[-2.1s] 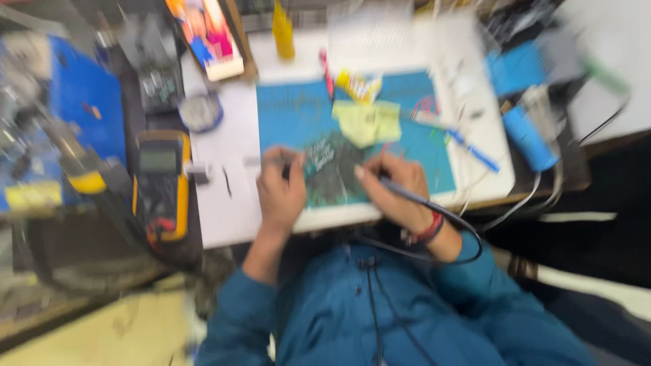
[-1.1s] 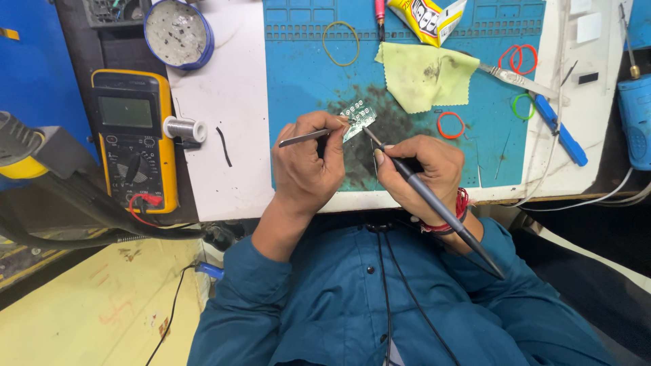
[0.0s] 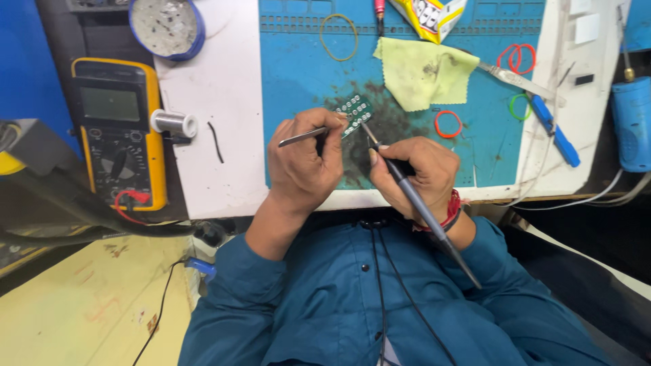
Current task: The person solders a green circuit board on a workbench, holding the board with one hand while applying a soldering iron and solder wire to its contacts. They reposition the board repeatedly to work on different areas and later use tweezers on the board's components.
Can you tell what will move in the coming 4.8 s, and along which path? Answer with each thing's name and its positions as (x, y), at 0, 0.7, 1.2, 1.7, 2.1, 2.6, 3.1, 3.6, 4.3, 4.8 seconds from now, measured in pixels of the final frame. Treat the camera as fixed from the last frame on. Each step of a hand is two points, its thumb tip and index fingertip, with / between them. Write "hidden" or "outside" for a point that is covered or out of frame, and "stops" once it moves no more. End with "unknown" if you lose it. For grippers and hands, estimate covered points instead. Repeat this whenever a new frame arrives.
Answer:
grey soldering iron: (410, 191) (406, 189) (407, 190) (405, 190) (404, 190) (405, 191) (405, 192) (406, 191) (425, 184) (415, 183)

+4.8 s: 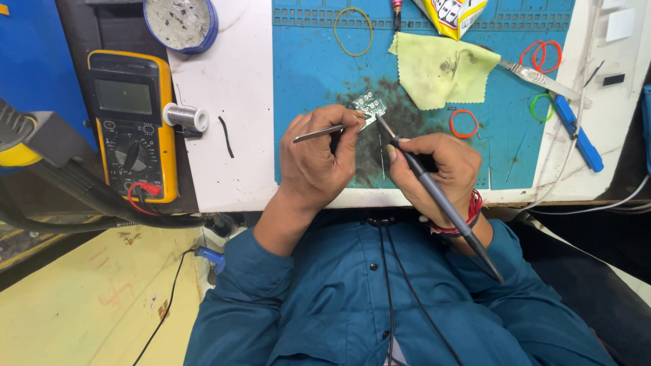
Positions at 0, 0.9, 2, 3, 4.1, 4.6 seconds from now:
green circuit board: (359, 114) (361, 114) (361, 114) (360, 114) (351, 128) (341, 136)
grey soldering iron: (429, 185) (430, 186) (428, 185) (430, 188) (495, 214) (383, 168)
metal tweezers: (327, 130) (330, 129) (329, 129) (330, 129) (305, 137) (274, 146)
left hand: (358, 123)/(348, 120) (361, 123)/(352, 120) (360, 123)/(350, 120) (360, 123)/(353, 120) (340, 131)/(327, 123) (309, 133)/(295, 125)
right hand: (392, 150)/(406, 144) (393, 149)/(407, 146) (395, 146)/(410, 140) (397, 148)/(410, 145) (414, 173)/(424, 174) (373, 153)/(359, 118)

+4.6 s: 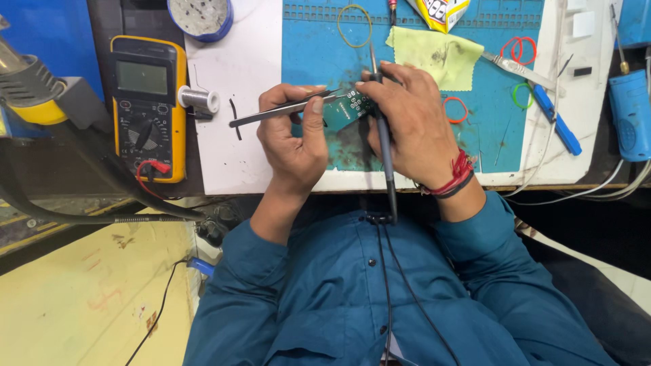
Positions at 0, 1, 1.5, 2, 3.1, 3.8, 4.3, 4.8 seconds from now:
green circuit board: (344, 109) (356, 97) stops
grey soldering iron: (384, 132) (425, 135) (450, 169) (443, 166) (440, 168) (432, 169) (430, 171) (427, 173)
metal tweezers: (284, 110) (297, 107) (312, 102) (317, 100) stops
left hand: (317, 98)/(304, 90) (331, 102)/(319, 92) (345, 100)/(335, 96) (348, 99)/(338, 96) (348, 100)/(337, 95) (354, 107)/(342, 100) stops
right hand: (374, 120)/(362, 83) (393, 119)/(426, 82) (399, 134)/(404, 134) (393, 132)/(400, 132) (390, 135)/(399, 135) (394, 137)/(404, 131) (390, 140)/(399, 135) (387, 143)/(395, 138)

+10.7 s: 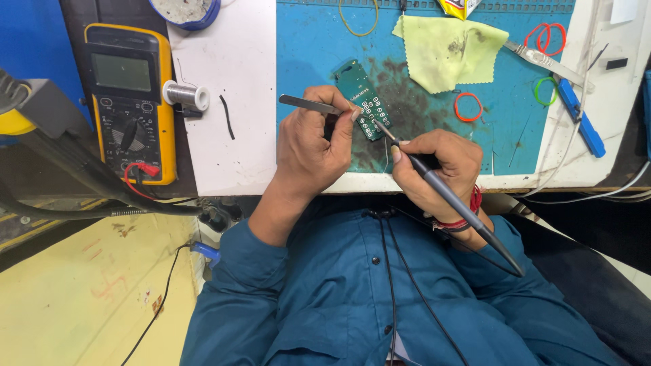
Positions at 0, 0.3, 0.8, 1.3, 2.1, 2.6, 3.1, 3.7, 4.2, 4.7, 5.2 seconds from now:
grey soldering iron: (439, 186) (440, 187) (439, 186) (439, 187) (442, 188) (443, 187) (444, 188) (443, 189) (443, 187) (443, 185) (393, 150)
metal tweezers: (319, 106) (319, 105) (319, 105) (320, 106) (320, 106) (320, 105) (320, 105) (320, 106) (319, 105) (319, 105) (290, 109)
left hand: (356, 107)/(344, 105) (355, 109)/(343, 105) (355, 109)/(343, 105) (357, 108)/(345, 106) (356, 110)/(342, 106) (356, 109)/(343, 103) (356, 110)/(344, 106) (357, 110)/(345, 106) (357, 109)/(343, 105) (355, 109)/(344, 105) (320, 105)/(315, 91)
right hand: (396, 150)/(407, 146) (396, 152)/(406, 148) (396, 151)/(406, 147) (397, 150)/(408, 148) (399, 151)/(409, 148) (399, 151)/(409, 149) (400, 149)/(409, 146) (399, 151)/(409, 148) (399, 150)/(409, 147) (399, 148)/(410, 145) (358, 142)/(383, 100)

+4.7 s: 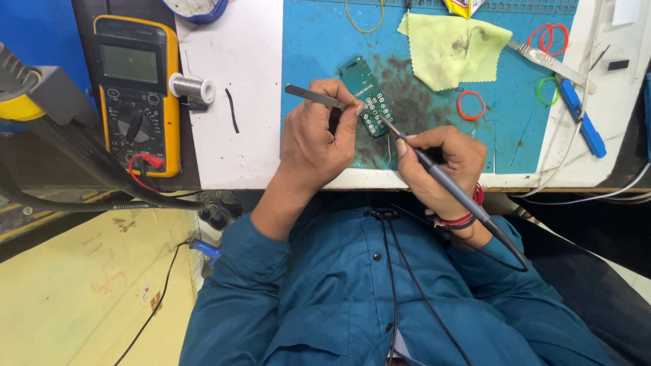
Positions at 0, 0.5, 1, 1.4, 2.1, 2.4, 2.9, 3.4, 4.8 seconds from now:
green circuit board: (366, 97) (366, 102) (350, 111) stops
grey soldering iron: (445, 180) (395, 143) (401, 132) (398, 130) (398, 130) (398, 132) (396, 132) (396, 132) (427, 136)
metal tweezers: (322, 99) (294, 102) (100, 14) hidden hidden hidden hidden hidden (103, 30)
left hand: (359, 103)/(347, 99) (324, 98)/(319, 84) outside/(145, 31) outside/(158, 29) outside/(165, 31) outside/(153, 31) outside/(162, 39) outside/(162, 35) outside/(161, 13)
right hand: (402, 143)/(412, 141) (360, 136)/(386, 94) (365, 131)/(389, 88) (363, 127)/(386, 82) (363, 127)/(388, 84) (363, 128)/(386, 85) (362, 128)/(385, 85) (363, 128)/(386, 84) (400, 124)/(429, 74)

